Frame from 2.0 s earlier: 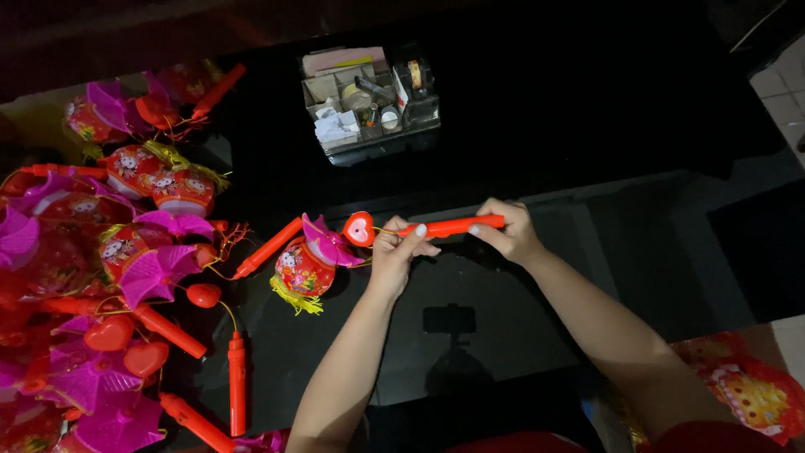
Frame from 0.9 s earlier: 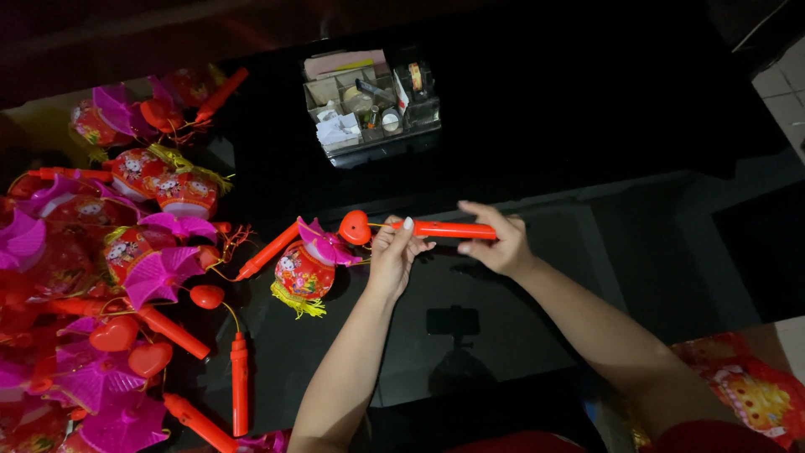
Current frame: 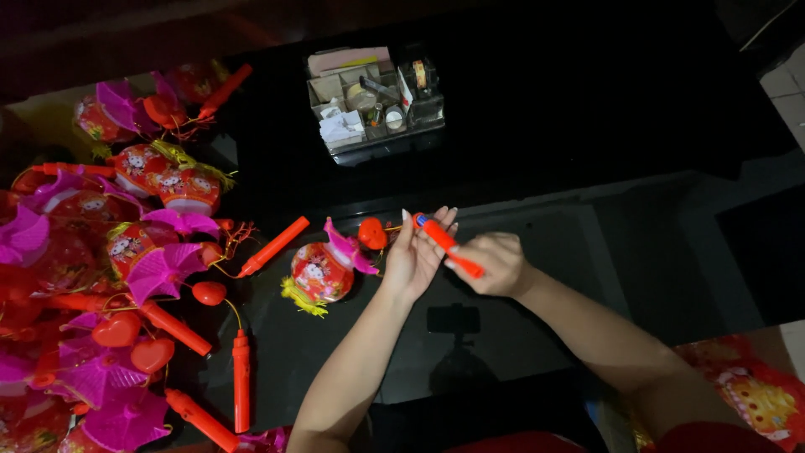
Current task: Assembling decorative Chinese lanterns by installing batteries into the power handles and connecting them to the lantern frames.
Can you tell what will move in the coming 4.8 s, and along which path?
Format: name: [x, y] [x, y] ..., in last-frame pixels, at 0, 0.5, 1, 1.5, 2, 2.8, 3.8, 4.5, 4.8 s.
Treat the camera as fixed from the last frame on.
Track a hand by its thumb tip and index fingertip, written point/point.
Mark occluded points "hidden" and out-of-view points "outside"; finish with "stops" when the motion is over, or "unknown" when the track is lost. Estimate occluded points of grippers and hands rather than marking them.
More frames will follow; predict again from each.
red lantern with pink roof and yellow tassel: [326, 268] [327, 268] [338, 263] [336, 263] [322, 255] [321, 256] [321, 254] [312, 258] [311, 259]
red tube battery handle: [453, 250] [433, 286] [468, 232] [499, 205] [466, 240] [469, 231] [504, 212] [450, 230] [447, 232]
blue and white battery: [421, 221] [418, 230] [433, 261] [424, 251] [422, 238] [439, 227] [418, 222] stops
blue and white battery: hidden hidden hidden [435, 256] [436, 237] [449, 231] [446, 221] stops
left hand: [407, 212]/[439, 212] [400, 210]/[421, 210] [441, 216]/[462, 226] [431, 212]/[454, 221] [416, 211]/[440, 206] [431, 217]/[446, 209] [425, 214]/[432, 211] [406, 213]/[412, 203] [407, 211]/[411, 200]
right hand: [452, 256]/[453, 251] [445, 296]/[426, 301] [472, 218]/[472, 218] [513, 182]/[505, 195] [437, 251]/[444, 221] [447, 239]/[449, 225] [498, 196]/[493, 198] [458, 248]/[459, 242] [458, 249]/[459, 242]

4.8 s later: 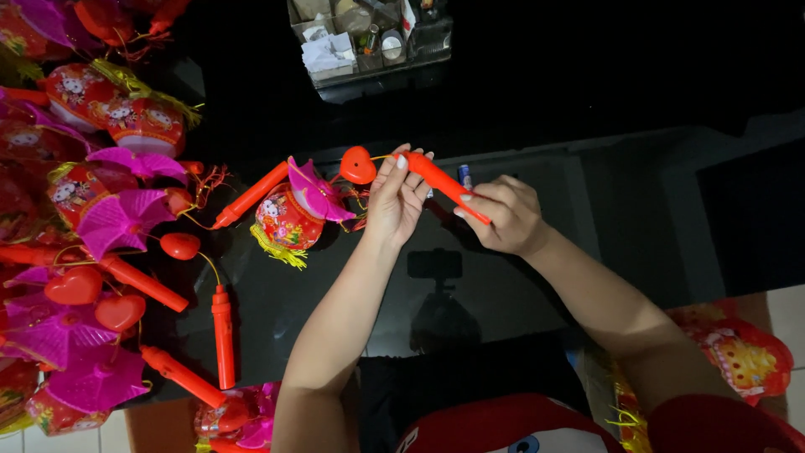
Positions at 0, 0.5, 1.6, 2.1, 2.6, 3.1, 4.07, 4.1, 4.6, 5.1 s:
red tube battery handle: [449, 187] [455, 189] [457, 176] [455, 178] [456, 180] [457, 182] [458, 183] stops
left hand: [403, 161]/[408, 149] [409, 163]/[408, 153] [406, 163]/[403, 149] [402, 163]/[399, 149] [404, 165]/[403, 151] [408, 166]/[406, 153] [410, 166]/[407, 156] [411, 167]/[407, 156] [414, 168]/[409, 158] [418, 169]/[412, 159]
right hand: [462, 208]/[463, 199] [466, 204]/[475, 191] [464, 189]/[482, 176] [462, 192]/[478, 178] [461, 196]/[482, 183] [465, 191]/[482, 186] [457, 192]/[474, 177] [458, 191]/[472, 180] [465, 189]/[478, 187] [468, 186]/[475, 185]

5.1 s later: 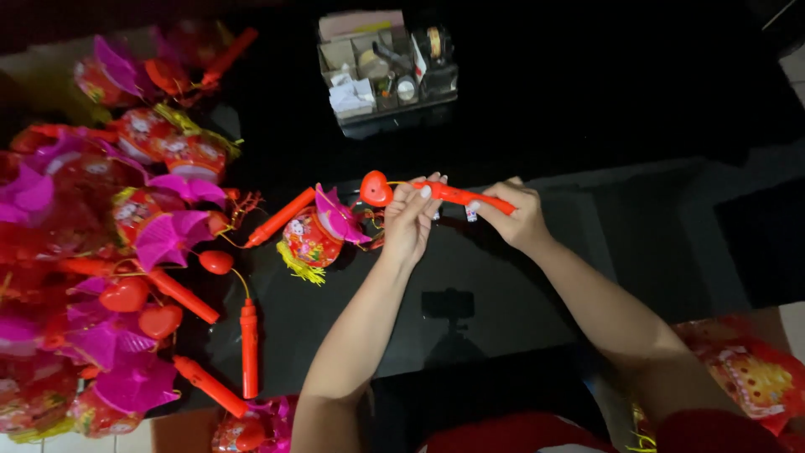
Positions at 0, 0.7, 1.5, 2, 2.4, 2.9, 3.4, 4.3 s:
red lantern with pink roof and yellow tassel: [318, 233] [456, 322] [457, 286] [492, 325] [485, 335] [535, 336] [505, 311] [364, 286]
red tube battery handle: [469, 199] [496, 256] [540, 189] [591, 232] [549, 269] [661, 186] [634, 177] [424, 294]
left hand: [429, 189]/[423, 181] [478, 359]/[388, 245] [456, 371]/[422, 261] [465, 335]/[451, 281] [446, 312]/[450, 312] [403, 277]/[417, 280] [424, 343]/[389, 277] [357, 337]/[359, 282]
right hand: [474, 204]/[480, 203] [522, 282]/[491, 261] [568, 243]/[513, 223] [600, 264]/[551, 280] [586, 286]/[537, 290] [600, 247]/[585, 261] [641, 220]/[573, 271] [434, 344]/[419, 321]

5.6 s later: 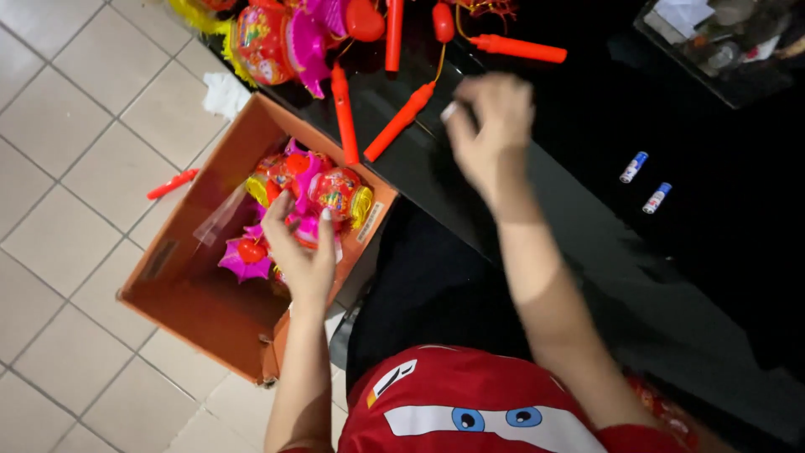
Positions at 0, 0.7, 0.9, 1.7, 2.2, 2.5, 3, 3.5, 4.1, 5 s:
red lantern with pink roof and yellow tassel: hidden outside [583, 30] [672, 123] [656, 158] [663, 162] [734, 226] outside outside outside
red lantern with pink roof and yellow tassel: outside outside outside [543, 53] [546, 66] [547, 73] [537, 76] stops
left hand: [322, 213]/[285, 194] [424, 142]/[418, 106] [428, 136]/[415, 104] [539, 103]/[541, 56] [548, 128]/[586, 102] [563, 108]/[571, 105] [598, 189]/[675, 124] [766, 265]/outside [715, 290]/[739, 183] [661, 236]/[673, 226]
right hand: [453, 110]/[459, 96] outside outside [690, 76]/[722, 47] [660, 154]/[672, 133] [659, 177]/[677, 156] outside outside outside outside

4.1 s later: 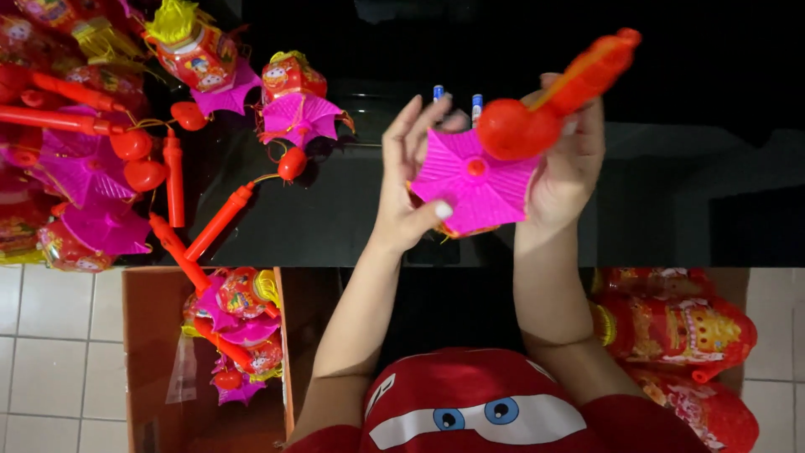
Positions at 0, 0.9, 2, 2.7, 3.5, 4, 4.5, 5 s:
red lantern with pink roof and yellow tassel: [473, 182] [499, 182] [505, 147] [512, 141] [510, 140] [494, 136] [515, 142] [544, 159]
left hand: [451, 209]/[419, 103] [421, 179]/[426, 162] [433, 202]/[432, 193] [450, 215]/[452, 221] [449, 210]/[448, 215] [478, 201]/[482, 200] [452, 209]/[448, 181] [427, 190]/[425, 170]
right hand: [549, 127]/[554, 83] [602, 86]/[591, 34] [636, 66]/[595, 58] [658, 62]/[605, 52] [663, 63]/[618, 38] [647, 74]/[610, 38] [671, 73]/[615, 55] [684, 83]/[671, 54]

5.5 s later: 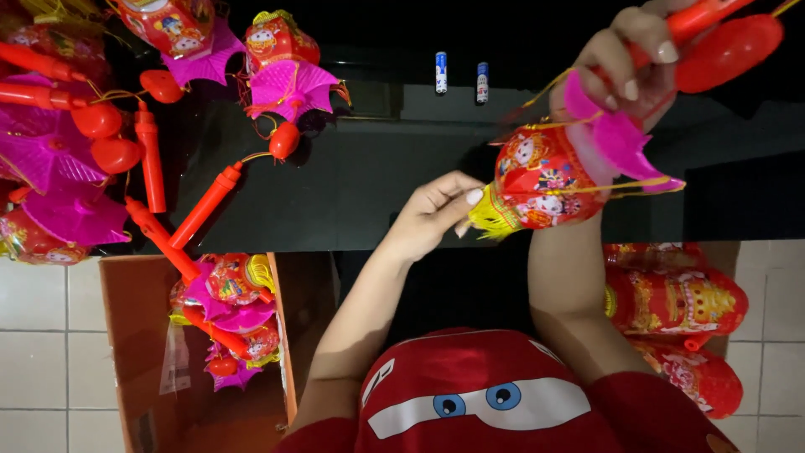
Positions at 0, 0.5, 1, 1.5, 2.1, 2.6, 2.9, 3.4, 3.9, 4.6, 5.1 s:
red lantern with pink roof and yellow tassel: [566, 166] [580, 175] [517, 152] [433, 146] [425, 145] [474, 130] [500, 98] [512, 85] [518, 83] [522, 82] [510, 83]
left hand: [477, 197]/[489, 201] [450, 170]/[451, 152] [529, 235]/[451, 116] [470, 199]/[443, 121] [435, 190]/[430, 121] [452, 170]/[454, 98] [460, 171]/[433, 100] [491, 176]/[481, 173] [493, 188]/[480, 157] [487, 197]/[479, 185] [487, 154]/[487, 137]
right hand: [673, 44]/[687, 27] [709, 58]/[726, 19] [649, 88]/[679, 18] [610, 123]/[602, 90] [478, 184]/[487, 167] [467, 202]/[504, 92] [488, 163]/[517, 93] [524, 134]/[515, 115] [547, 123]/[530, 80] [532, 127]/[524, 98] [508, 127]/[510, 111]

